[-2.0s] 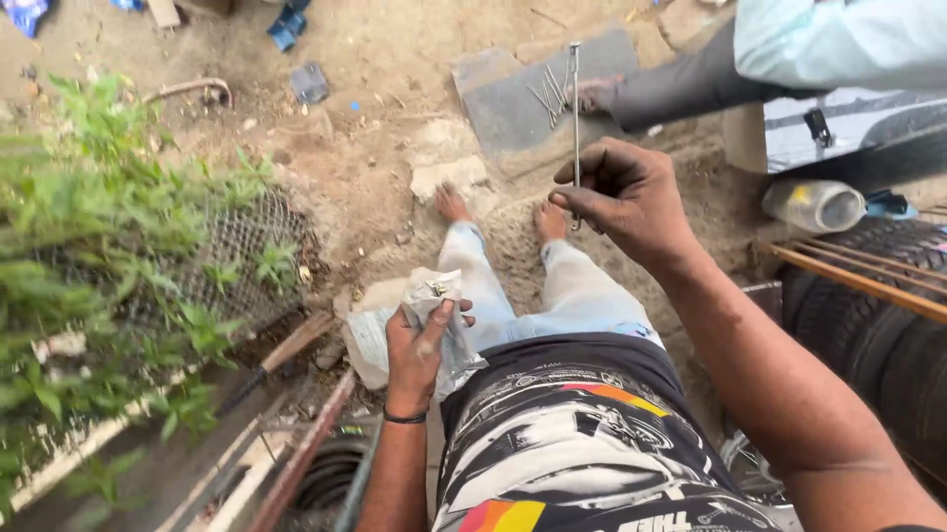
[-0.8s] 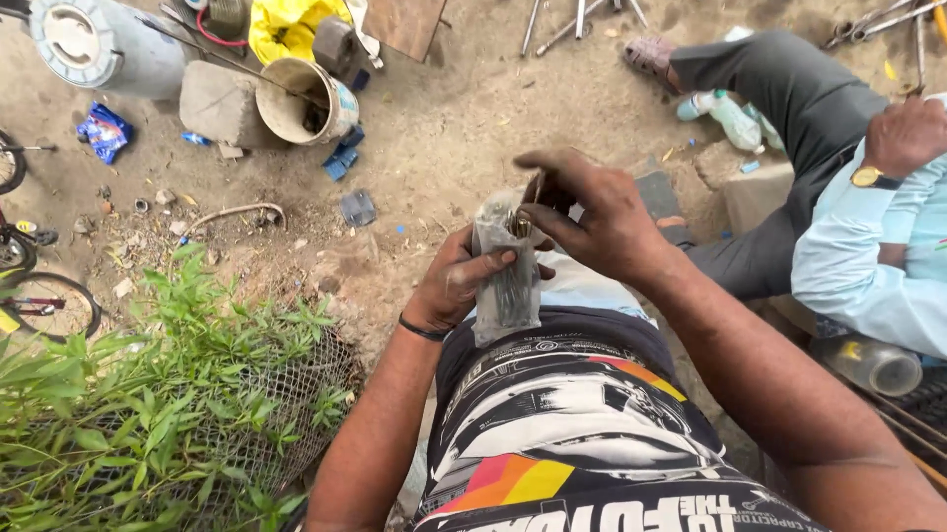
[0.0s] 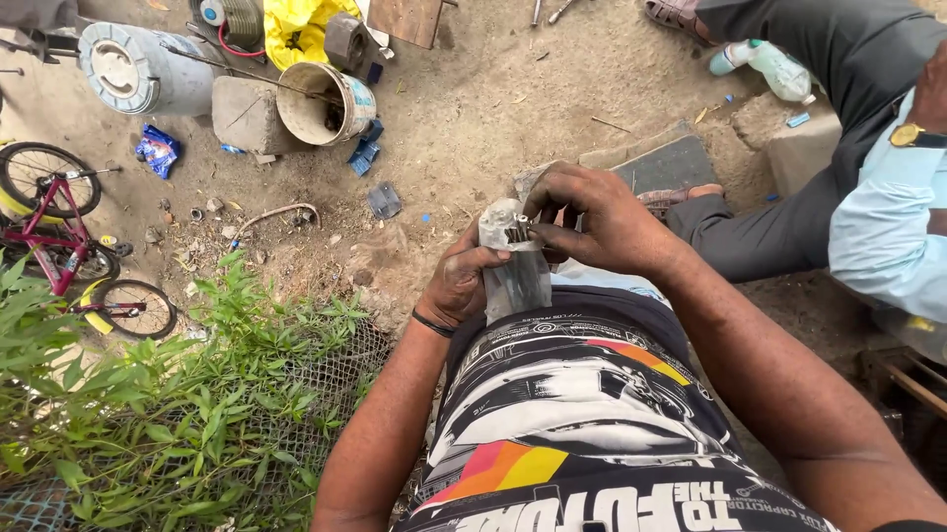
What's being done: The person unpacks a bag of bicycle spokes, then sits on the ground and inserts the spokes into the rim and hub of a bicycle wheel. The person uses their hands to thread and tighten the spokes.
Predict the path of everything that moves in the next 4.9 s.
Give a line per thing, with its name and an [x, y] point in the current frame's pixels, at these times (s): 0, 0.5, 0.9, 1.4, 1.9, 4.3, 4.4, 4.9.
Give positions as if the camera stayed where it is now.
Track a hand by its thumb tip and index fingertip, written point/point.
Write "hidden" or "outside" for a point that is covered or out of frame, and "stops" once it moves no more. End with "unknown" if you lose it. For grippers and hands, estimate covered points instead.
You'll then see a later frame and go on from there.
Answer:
clear plastic bag: [513, 263] [521, 250] [520, 225] [559, 197] [509, 158] outside outside outside
bundle of metal spokes: [516, 259] [526, 242] [524, 216] [570, 183] [510, 153] outside outside outside
left hand: [496, 256]/[514, 208] [511, 221]/[523, 203] [506, 183]/[527, 177] [553, 148]/[565, 158] [492, 127]/[480, 142] outside outside outside
right hand: [536, 234]/[530, 213] [548, 220]/[546, 192] [546, 190]/[535, 146] [607, 161]/[606, 157] [532, 156]/[546, 160] outside outside outside

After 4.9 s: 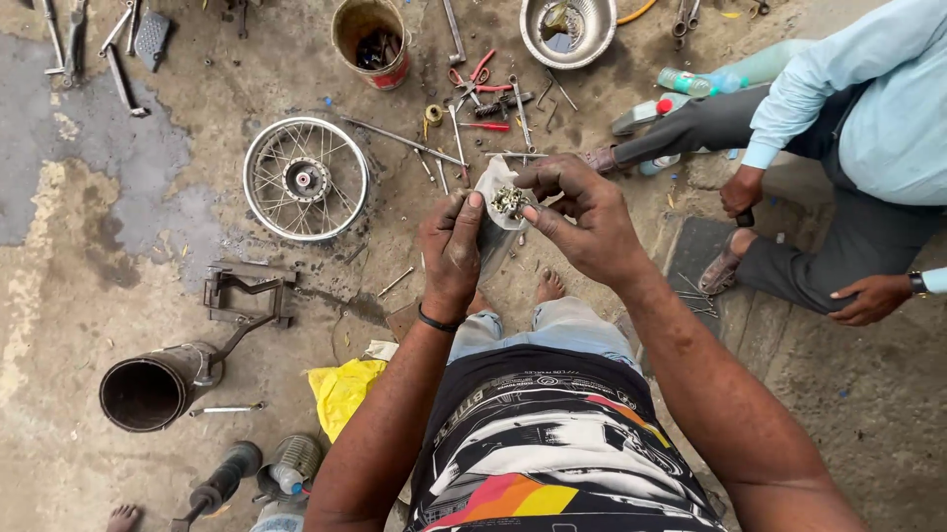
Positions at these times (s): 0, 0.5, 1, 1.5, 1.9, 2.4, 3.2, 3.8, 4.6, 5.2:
clear plastic bag: [499, 204] [472, 208] [491, 203] [478, 239] [505, 300] [516, 317] [525, 330] [512, 337] [509, 306] [463, 293]
bundle of metal spokes: [506, 204] [485, 222] [504, 211] [480, 221] [501, 280] [514, 287] [532, 310] [520, 288] [585, 244] [598, 218]
left hand: [475, 195]/[483, 217] [467, 221]/[462, 235] [479, 214]/[471, 235] [451, 219]/[462, 236] [480, 271]/[484, 285] [502, 310]/[507, 302] [502, 306]/[508, 324] [514, 320]/[515, 293] [478, 330]/[468, 333] [433, 317]/[432, 310]
right hand: [525, 213]/[519, 182] [497, 213]/[498, 200] [518, 203]/[517, 189] [520, 211]/[513, 196] [512, 276]/[501, 246] [536, 276]/[535, 265] [520, 287]/[515, 283] [526, 329]/[522, 316] [616, 202]/[595, 234] [627, 165]/[609, 208]

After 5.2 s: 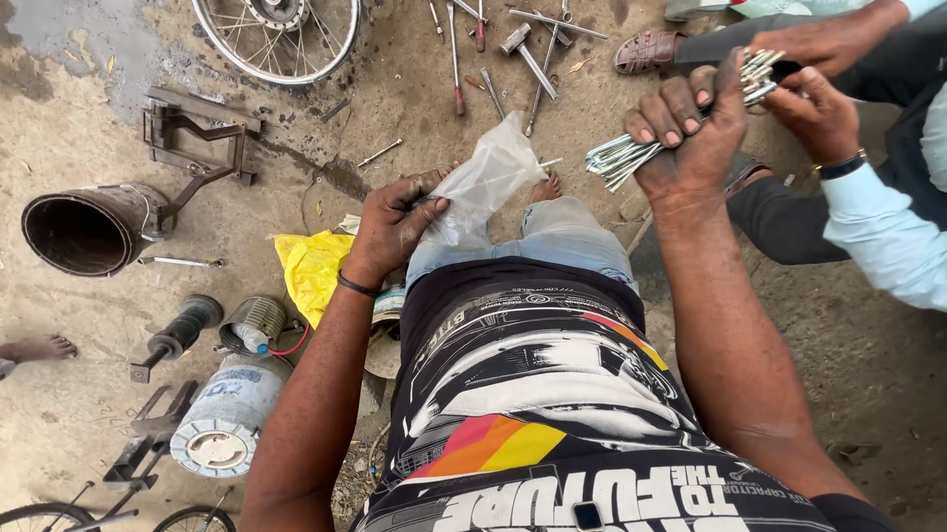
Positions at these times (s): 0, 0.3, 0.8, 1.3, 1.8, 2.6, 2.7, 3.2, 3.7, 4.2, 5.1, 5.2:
clear plastic bag: [485, 180] [486, 164] [418, 218] [488, 217] [491, 124] [419, 16] [433, 4] [438, 15] [442, 75] [379, 12] hidden hidden
bundle of metal spokes: [684, 118] [583, 149] [551, 75] [559, 195] [538, 120] outside outside outside [478, 62] [403, 5] hidden hidden
spoked metal wheel: [275, 12] [275, 12] [275, 12] [275, 12] [275, 12] [275, 12] [275, 12] [275, 12] [275, 12] [275, 12] outside outside
left hand: [445, 204]/[444, 194] [454, 199]/[457, 191] [421, 250]/[406, 254] [492, 255]/[480, 252] [475, 191]/[463, 167] [352, 159]/[358, 147] [352, 166]/[355, 159] [360, 166]/[366, 161] [379, 223]/[378, 219] [369, 104]/[366, 100] outside outside
right hand: [752, 50]/[706, 107] [548, 128]/[544, 126] [515, 30]/[529, 59] [508, 186]/[525, 191] [482, 121]/[505, 123] [393, 11]/[414, 9] outside outside/[430, 6] [426, 57]/[444, 70] [377, 7]/[388, 10] [354, 13]/[370, 14] [364, 16]/[381, 18]

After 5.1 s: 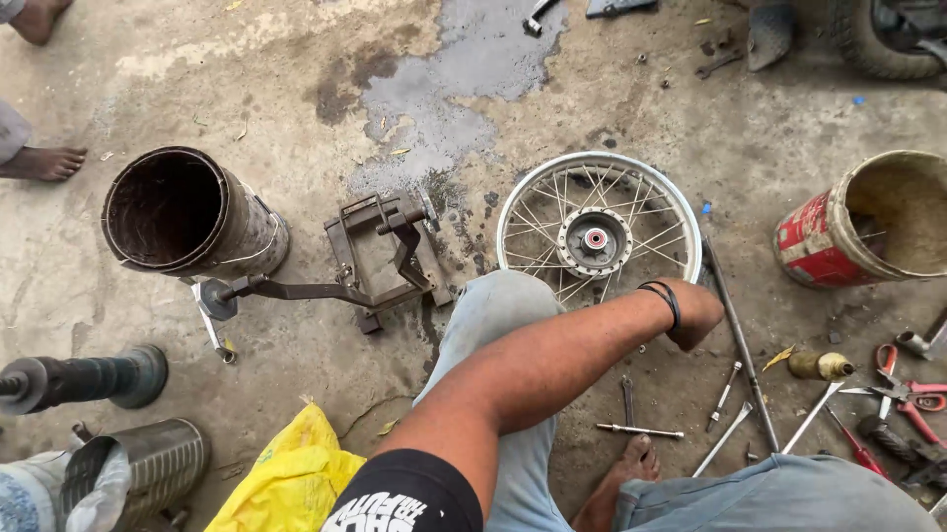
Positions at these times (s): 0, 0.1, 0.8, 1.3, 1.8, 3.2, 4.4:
clear plastic bag: hidden hidden hidden [737, 498] [690, 488] [703, 489] [739, 503]
bundle of metal spokes: hidden hidden hidden [765, 530] [725, 496] [723, 470] [772, 521]
spoked metal wheel: [596, 239] [592, 239] [596, 246] [621, 264] stops
left hand: [693, 345]/[699, 333] [700, 351]/[706, 333] [660, 341]/[664, 315] [524, 336]/[530, 313] [521, 337]/[530, 314] [514, 334]/[522, 312] [510, 330]/[517, 309]
right hand: [675, 400]/[689, 416] [680, 411]/[693, 427] [686, 445]/[692, 468] [719, 491]/[725, 501] [672, 488]/[684, 505] [680, 479]/[713, 472] outside

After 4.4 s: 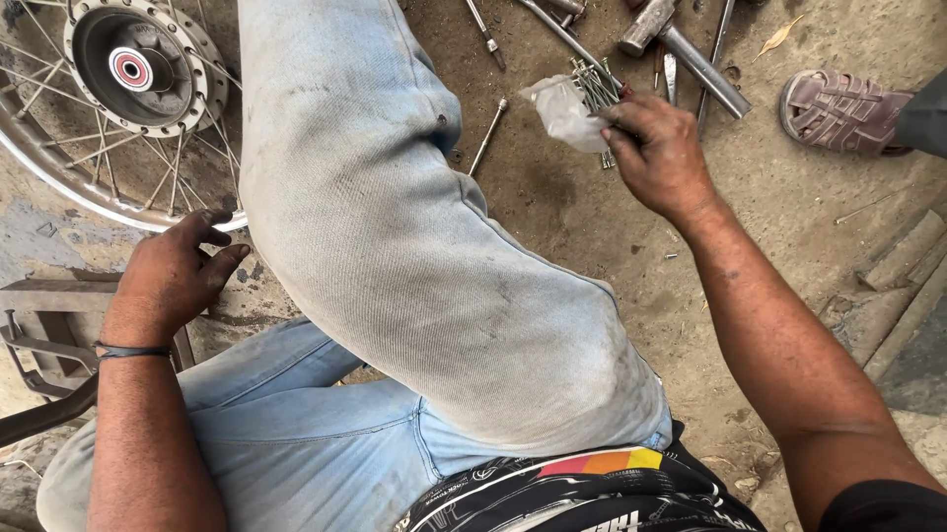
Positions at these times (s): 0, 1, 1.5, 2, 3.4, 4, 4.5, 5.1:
clear plastic bag: [567, 114] [637, 241] stops
bundle of metal spokes: [599, 100] [629, 107] stops
single metal spoke: hidden hidden hidden [617, 105] [535, 125] stops
single metal spoke: hidden hidden hidden hidden hidden [574, 123] [503, 141] hidden
left hand: [247, 252]/[227, 219] [226, 263]/[210, 238] [220, 265]/[215, 231] [222, 263]/[213, 230] [218, 271]/[210, 233] [220, 274]/[208, 240] [224, 277]/[199, 247] [366, 164]/[388, 186]
right hand: [609, 130]/[604, 127] [622, 177]/[628, 163] [568, 114]/[576, 103] [625, 67]/[629, 53] [575, 100]/[575, 95] [576, 115]/[576, 98] [497, 159]/[505, 128] [474, 154]/[479, 144]

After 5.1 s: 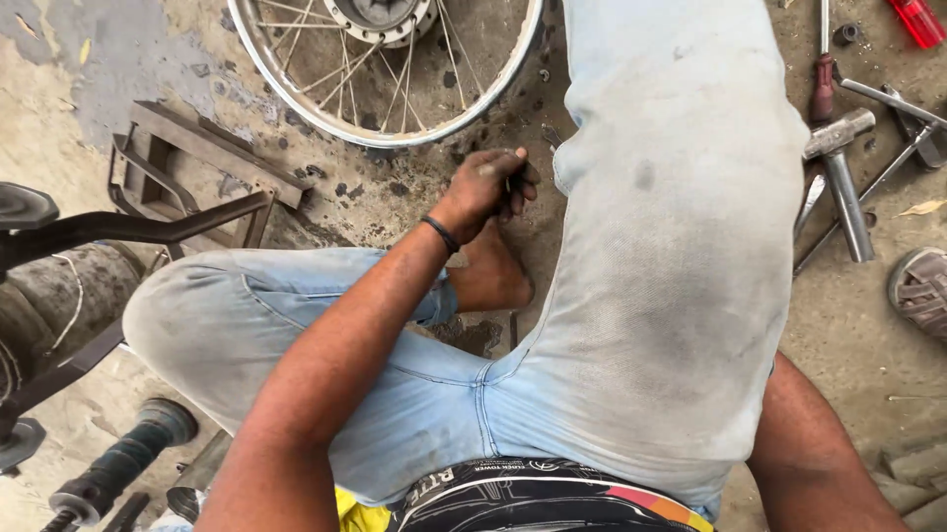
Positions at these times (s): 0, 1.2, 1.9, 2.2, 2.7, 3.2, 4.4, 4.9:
spoked metal wheel: [385, 15] [385, 15] [385, 15] [385, 15] [385, 15] [385, 15] outside [160, 117]
single metal spoke: hidden [671, 196] [631, 196] [620, 205] [608, 208] [589, 213] hidden hidden
left hand: [519, 153]/[525, 180] [429, 214]/[436, 198] [566, 170]/[567, 159] [617, 160]/[622, 151] [604, 167]/[612, 160] [566, 200]/[572, 197] [389, 101]/[378, 116] [184, 42]/outside
right hand: [608, 188]/[613, 181] [682, 181]/[678, 183] [634, 210]/[627, 207] [623, 227]/[618, 214] [611, 228]/[610, 227] [590, 234]/[595, 241] [673, 257]/[676, 257] [723, 123]/[725, 123]

